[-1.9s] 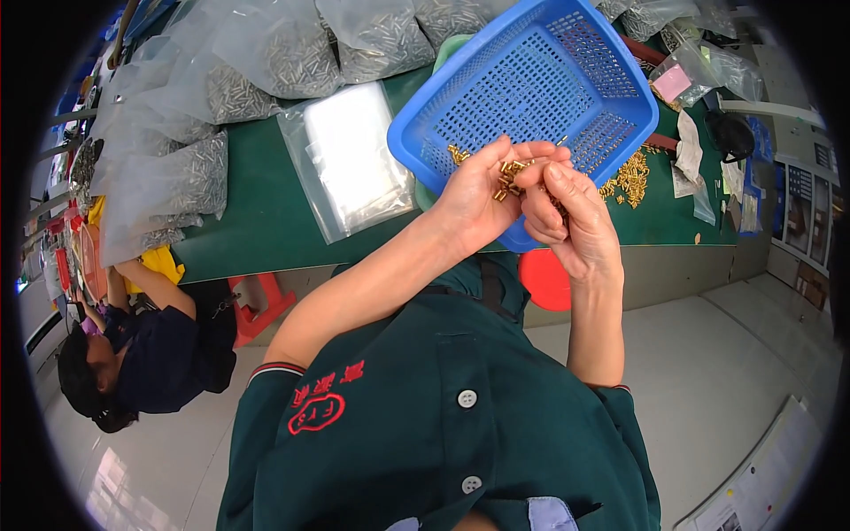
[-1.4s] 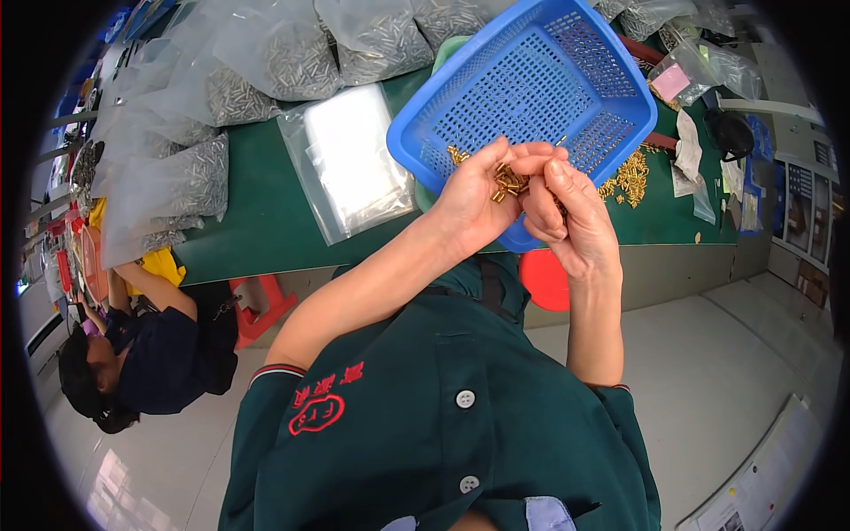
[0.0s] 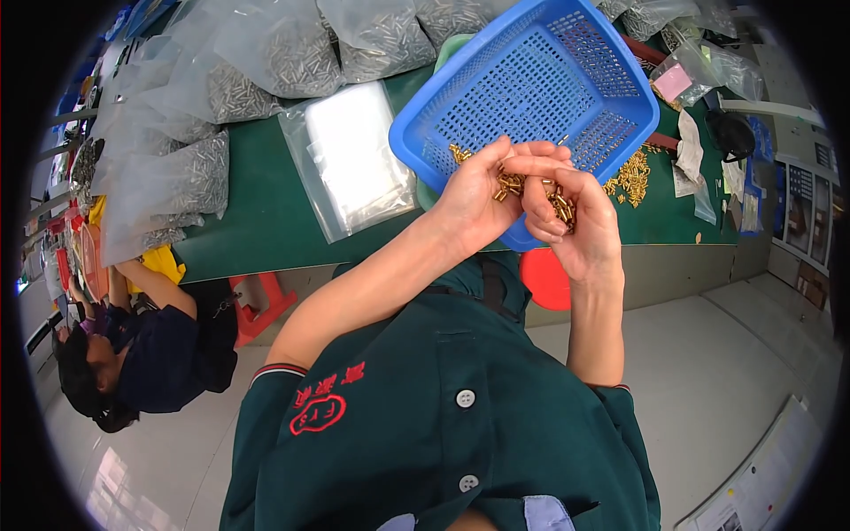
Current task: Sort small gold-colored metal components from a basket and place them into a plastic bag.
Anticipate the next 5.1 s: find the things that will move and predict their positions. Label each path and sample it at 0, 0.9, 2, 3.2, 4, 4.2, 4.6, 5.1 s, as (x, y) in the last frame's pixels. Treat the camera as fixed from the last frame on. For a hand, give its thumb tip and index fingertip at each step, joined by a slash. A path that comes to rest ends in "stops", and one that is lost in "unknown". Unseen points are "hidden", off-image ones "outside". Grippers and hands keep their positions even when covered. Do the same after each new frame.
handful of small gold metal components: (509, 183) (512, 180) hidden (515, 179) (495, 167) (504, 174) (504, 179) (509, 181)
smaller handful of gold metal components: (562, 206) (565, 205) (564, 207) (575, 208) (579, 198) (563, 191) (558, 203) (557, 211)
right hand: (555, 163)/(510, 156) (558, 156)/(523, 159) (556, 164)/(510, 151) (565, 162)/(524, 153) (572, 153)/(542, 153) (562, 172)/(524, 154) (548, 169)/(509, 159) (541, 175)/(502, 161)

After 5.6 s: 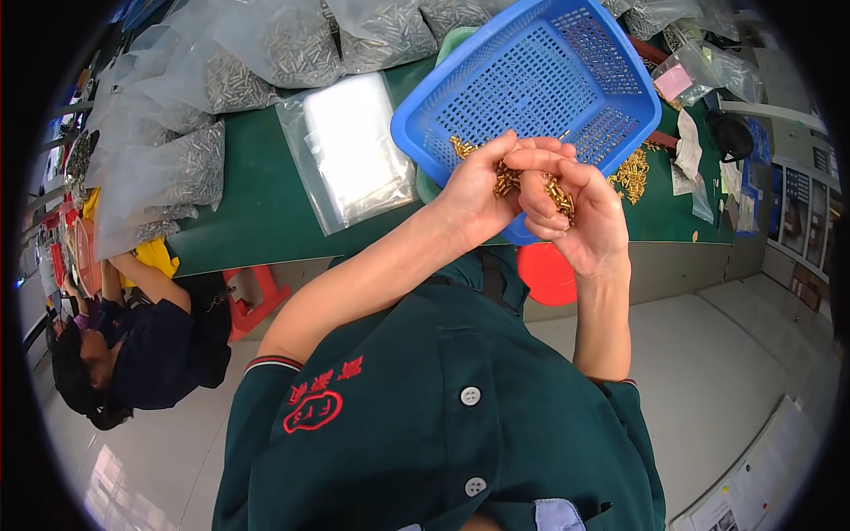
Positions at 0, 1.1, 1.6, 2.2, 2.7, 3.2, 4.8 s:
right hand: (553, 159)/(506, 148) (553, 179)/(515, 151) (546, 169)/(518, 142) (570, 158)/(538, 162) (564, 161)/(525, 149) (551, 168)/(515, 155) (580, 163)/(541, 152)

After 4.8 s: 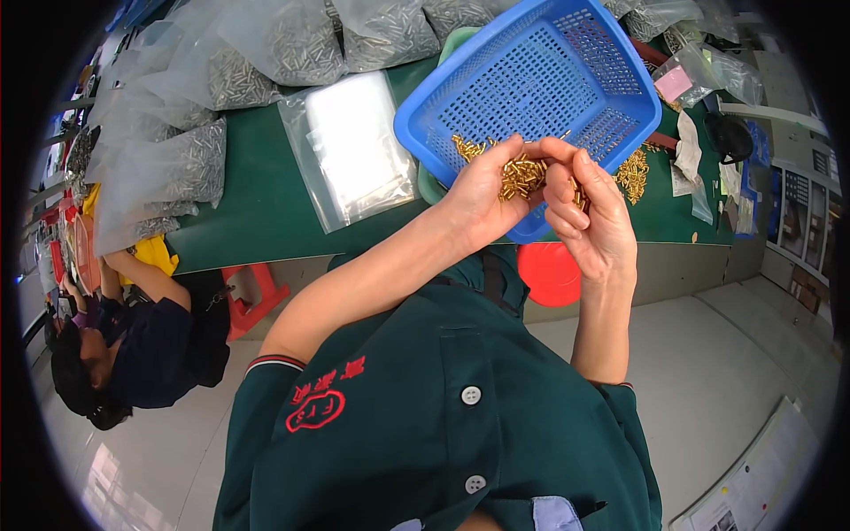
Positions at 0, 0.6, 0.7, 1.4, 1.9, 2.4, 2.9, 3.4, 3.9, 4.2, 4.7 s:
handful of small gold metal components: (522, 177) (518, 177) (516, 179) (512, 170) (512, 167) (505, 174) (509, 176) (514, 178) stops
smaller handful of gold metal components: (579, 196) (568, 202) (567, 203) (599, 187) (580, 193) (550, 199) (556, 206) (559, 204) (562, 204) stops
right hand: (582, 160)/(544, 149) (563, 159)/(519, 154) (562, 161)/(518, 152) (605, 148)/(598, 130) (573, 150)/(534, 141) (540, 177)/(512, 152) (545, 164)/(509, 151) (552, 161)/(512, 153) (545, 164)/(513, 151) (541, 171)/(518, 154) (565, 153)/(522, 150)

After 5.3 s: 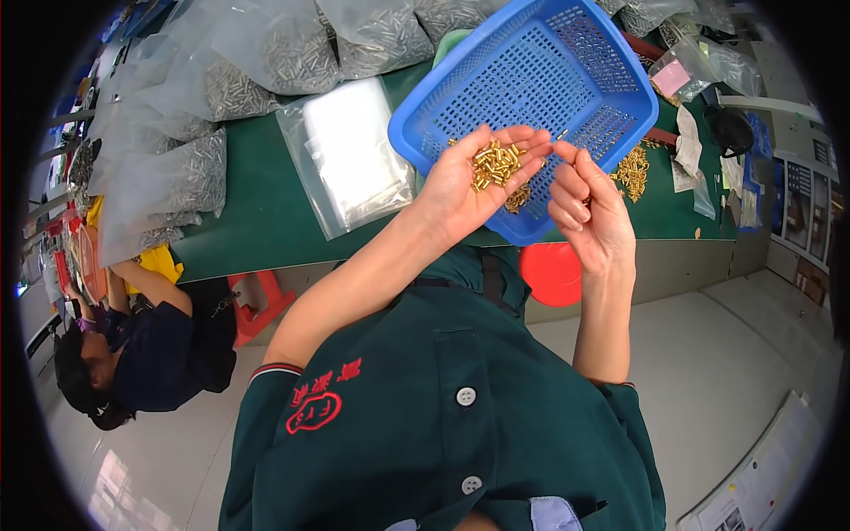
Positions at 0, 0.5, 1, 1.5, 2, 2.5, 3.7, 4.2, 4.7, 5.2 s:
handful of small gold metal components: (495, 165) (514, 178) (519, 176) (499, 165) (513, 174) (517, 178) (514, 174) (486, 160) (499, 168) (493, 164)
smaller handful of gold metal components: (587, 203) (563, 208) (562, 212) (602, 200) (573, 190) (569, 207) (568, 206) (585, 213) hidden hidden
left hand: (483, 125)/(528, 131) (512, 129)/(559, 142) (513, 130)/(560, 143) (486, 125)/(530, 131) (502, 132)/(546, 141) (512, 134)/(557, 145) (509, 129)/(553, 140) (482, 119)/(500, 135) (491, 127)/(514, 139) (486, 125)/(506, 138)
right hand: (585, 155)/(554, 149) (550, 170)/(511, 150) (563, 161)/(510, 155) (602, 157)/(581, 135) (579, 160)/(542, 143) (566, 165)/(521, 154) (559, 160)/(521, 154) (588, 165)/(575, 147) (543, 157)/(505, 149) (571, 154)/(534, 149)

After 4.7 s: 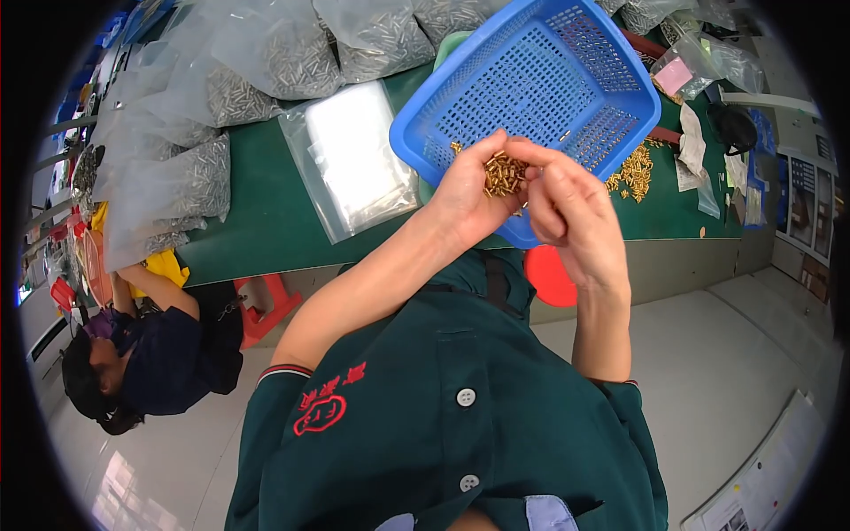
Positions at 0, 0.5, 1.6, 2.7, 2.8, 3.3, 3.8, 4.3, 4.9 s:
handful of small gold metal components: (503, 174) (498, 170) (516, 178) (512, 180) (513, 184) (523, 181) (521, 190) stops
left hand: (496, 132)/(519, 145) (490, 130)/(511, 143) (510, 137)/(540, 150) (507, 135)/(534, 154) (507, 135)/(533, 152) (518, 147)/(543, 156) (514, 139)/(551, 150) (515, 138)/(549, 160) (519, 150)/(547, 162)
right hand: (547, 165)/(510, 156) (576, 161)/(538, 156) (571, 168)/(525, 144) (539, 198)/(506, 154) (537, 200)/(502, 155) (541, 193)/(510, 147) (542, 206)/(509, 136) (550, 201)/(505, 138) (542, 200)/(506, 136)

